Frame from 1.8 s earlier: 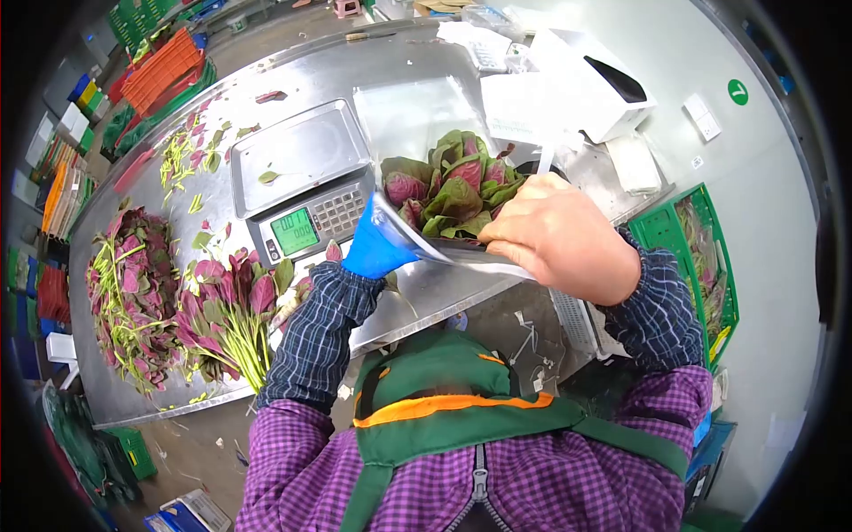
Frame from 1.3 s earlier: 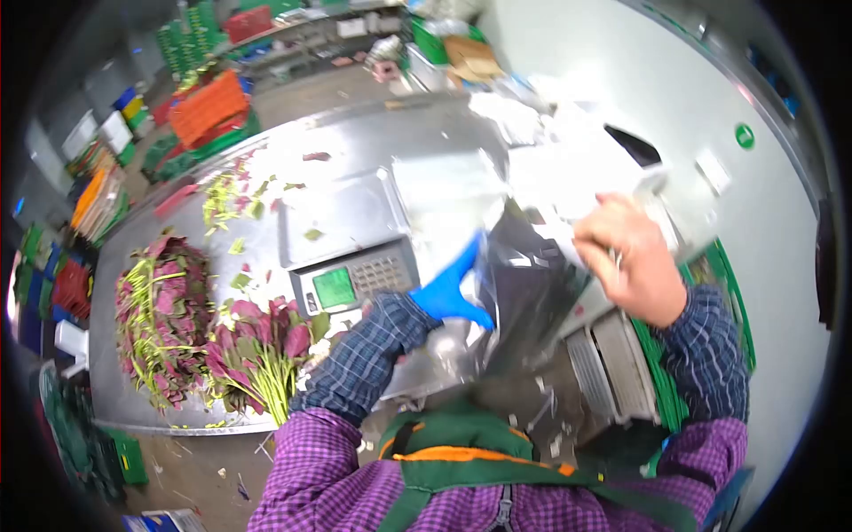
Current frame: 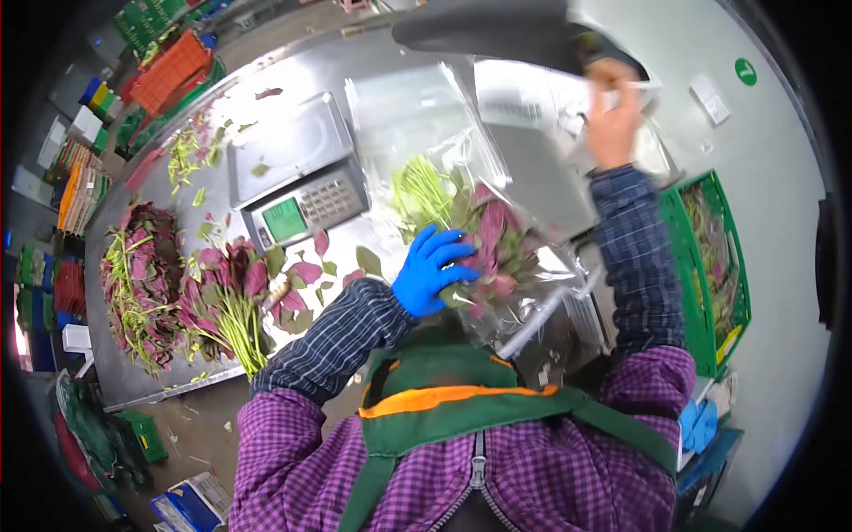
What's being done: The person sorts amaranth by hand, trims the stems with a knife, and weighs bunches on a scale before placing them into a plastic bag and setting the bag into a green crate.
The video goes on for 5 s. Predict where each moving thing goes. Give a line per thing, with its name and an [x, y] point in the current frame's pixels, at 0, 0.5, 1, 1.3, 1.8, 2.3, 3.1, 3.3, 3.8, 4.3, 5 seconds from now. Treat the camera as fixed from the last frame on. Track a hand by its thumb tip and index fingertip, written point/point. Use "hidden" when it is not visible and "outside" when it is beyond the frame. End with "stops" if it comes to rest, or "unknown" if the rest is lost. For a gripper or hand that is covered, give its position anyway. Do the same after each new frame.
clear plastic bag of amaranth: [473, 239] [462, 258] [466, 257] [448, 233] [456, 248] [479, 261] [491, 271] [480, 269] [457, 257] [464, 268] [471, 278]
curved black plastic sheet: [499, 32] [471, 129] stops
single amaranth stem: hidden [466, 128] [466, 128] [449, 118] [477, 136] [583, 373] [496, 310] [477, 270] hidden hidden hidden
thin white adhesive backing strip: [535, 323] [505, 335] [513, 335] [487, 324] [502, 319] [527, 337] hidden hidden hidden [509, 344] [531, 334]
left hand: [451, 292]/[475, 272] [432, 267]/[406, 243] [423, 318]/[413, 304] [427, 284]/[403, 257] [434, 297]/[420, 269] [486, 330]/[500, 303] [502, 330]/[509, 320] [500, 332]/[506, 322] [493, 328]/[502, 316] [461, 362]/[448, 341] [449, 362]/[456, 356]
right hand: [596, 80]/[597, 66] [546, 273]/[544, 278] [536, 214]/[536, 202] [460, 115]/[466, 104] [484, 141]/[484, 136] [588, 388]/[580, 385] [500, 309]/[496, 299] [473, 264]/[474, 257] [481, 248]/[484, 247] [497, 287]/[509, 259] [467, 376]/[468, 369]

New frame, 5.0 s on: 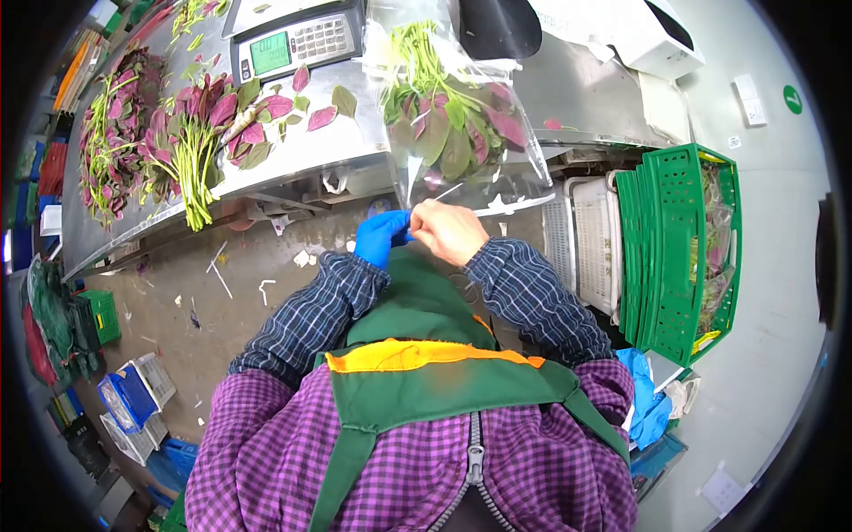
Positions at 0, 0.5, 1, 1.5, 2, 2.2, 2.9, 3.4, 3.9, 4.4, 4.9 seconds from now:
clear plastic bag of amaranth: [450, 117] [438, 118] [434, 116] [434, 113] [426, 115] [427, 107] [511, 35] [733, 166] [732, 209] hidden hidden
thin white adhesive backing strip: [506, 207] [485, 211] [516, 304] hidden hidden hidden hidden hidden hidden hidden hidden
left hand: [401, 219]/[411, 216] [386, 213]/[397, 214] [361, 209]/[371, 209] [360, 192]/[367, 183] [345, 190]/[322, 154] [347, 172]/[346, 127] [470, 11]/[484, 22] [703, 158]/[698, 154] [588, 178]/[583, 179] [324, 159]/[316, 153] [183, 190]/[180, 189]
right hand: [417, 234]/[421, 226] [407, 228]/[408, 218] [536, 353]/[529, 351] [509, 176]/[508, 174] [505, 181]/[520, 145] [501, 164]/[494, 146] [540, 100]/[603, 78] [709, 241]/[737, 228] [720, 185]/[731, 190] [559, 89]/[553, 84] [202, 172]/[212, 176]

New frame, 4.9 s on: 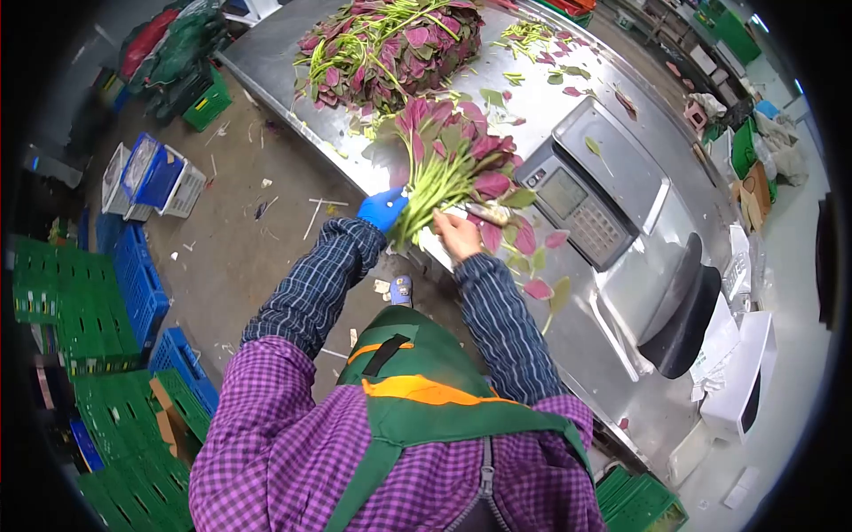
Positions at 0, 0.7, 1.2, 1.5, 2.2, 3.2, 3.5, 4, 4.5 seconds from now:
bunch of red amaranth: [446, 166] [575, 118] [620, 141] [628, 151] stops
bunch of red amaranth: hidden hidden hidden [405, 10] [321, 30] outside [322, 29] [327, 35] [310, 16]
left hand: [405, 201]/[400, 190] [413, 162]/[420, 169] [387, 157]/[391, 160] [394, 29]/[391, 20] [336, 45]/[348, 49] [351, 5]/[362, 7] [343, 27]/[348, 27] [349, 34]/[354, 33] [322, 15]/[331, 16]
right hand: [435, 214]/[434, 221] [552, 140]/[575, 124] [602, 129]/[620, 118] [457, 37]/[460, 33] [337, 49]/[341, 46] [358, 6]/outside outside [363, 8]/[367, 8] [358, 36]/[360, 32]

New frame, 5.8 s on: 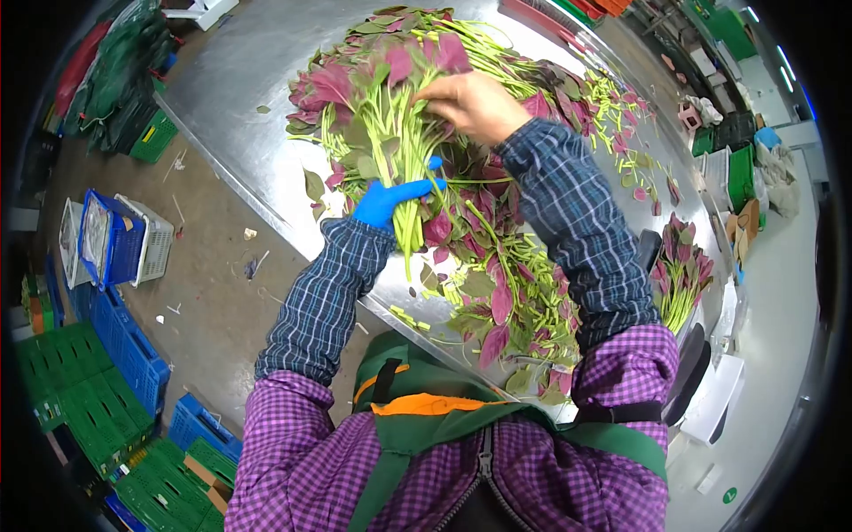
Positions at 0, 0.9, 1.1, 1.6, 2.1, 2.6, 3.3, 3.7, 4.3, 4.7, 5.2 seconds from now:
bunch of red amaranth: [393, 146] [370, 210] [365, 214] [367, 229] [352, 216] [331, 214] [352, 108] [413, 68] [403, 141] [434, 217] [466, 219]
left hand: [426, 187]/[427, 160] [418, 236]/[420, 218] [413, 244]/[410, 223] [412, 257]/[413, 227] [423, 253]/[410, 221] [382, 251]/[378, 236] [407, 143]/[407, 118] [450, 96]/[454, 84] [433, 209]/[449, 178] [468, 264]/[473, 250] [508, 268]/[503, 237]
right hand: [432, 107]/[422, 96] [437, 255]/[440, 244] [462, 215]/[470, 202] [501, 225]/[507, 204] [470, 250]/[442, 239] [447, 89]/[448, 76] [498, 60]/[496, 60] [718, 96]/[701, 84] [521, 193]/[521, 187] [475, 245]/[456, 231] [555, 273]/[543, 252]

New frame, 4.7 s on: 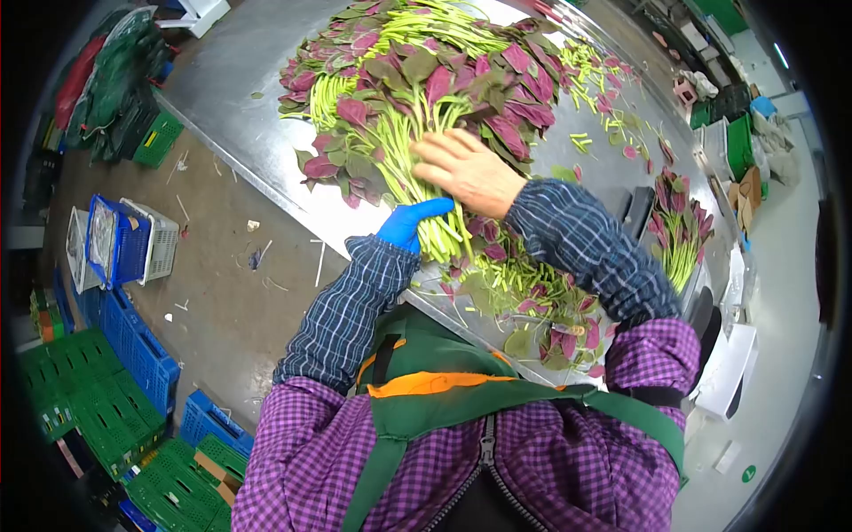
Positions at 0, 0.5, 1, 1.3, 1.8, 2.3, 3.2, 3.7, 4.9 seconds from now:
bunch of red amaranth: [406, 157] [439, 159] [477, 198] [533, 258] [549, 325] [532, 299] [549, 297] [555, 369] [516, 389]
knife with wooden handle: hidden hidden hidden hidden [585, 346] [624, 315] [575, 327] [594, 361] [594, 361]
left hand: [444, 202]/[450, 192] [485, 205]/[479, 178] [518, 242]/[518, 223] [560, 336]/[578, 286] [572, 335]/[568, 324] [573, 295]/[564, 285] [582, 285]/[575, 266] [530, 327]/[551, 315] [492, 419]/[506, 378]
right hand: [446, 178]/[424, 164] [532, 204]/[520, 189] [499, 279]/[509, 236] [568, 302]/[558, 259] [578, 336]/[589, 313] [617, 337]/[606, 326] [573, 330]/[565, 331] [555, 417]/[551, 370] [527, 444]/[520, 422]

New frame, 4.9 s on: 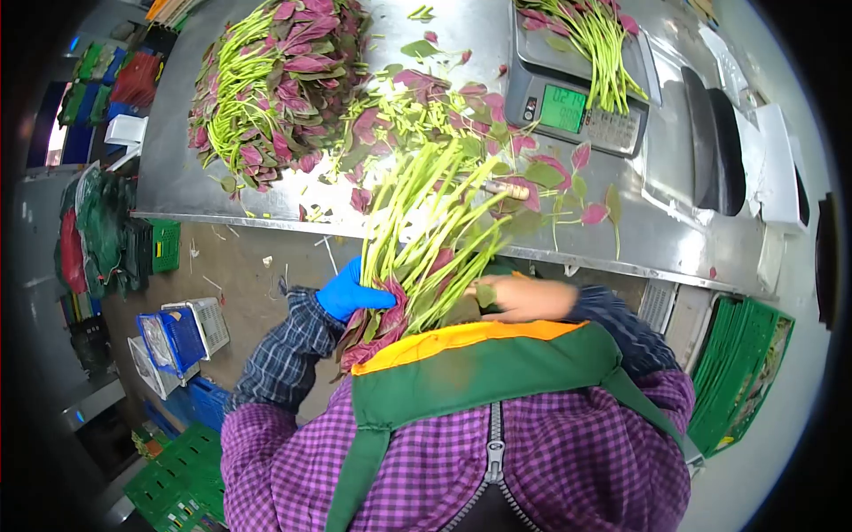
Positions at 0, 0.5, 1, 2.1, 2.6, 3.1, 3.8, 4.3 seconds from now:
bunch of red amaranth: [413, 259] [404, 243] [413, 237] [430, 245] [442, 246] [431, 263] [416, 153] [382, 84]
left hand: [393, 304]/[401, 253] [387, 296]/[383, 247] [390, 292]/[389, 239] [422, 300]/[436, 241] [416, 294]/[435, 243] [400, 295]/[432, 252] [288, 103]/[301, 87] [401, 160]/[427, 154]
right hand: [476, 328]/[453, 301] [485, 157]/[473, 159] [498, 215]/[492, 207] [491, 122]/[469, 128] [450, 185]/[391, 134] [440, 231]/[431, 227] [473, 208]/[457, 188] [403, 134]/[403, 118]

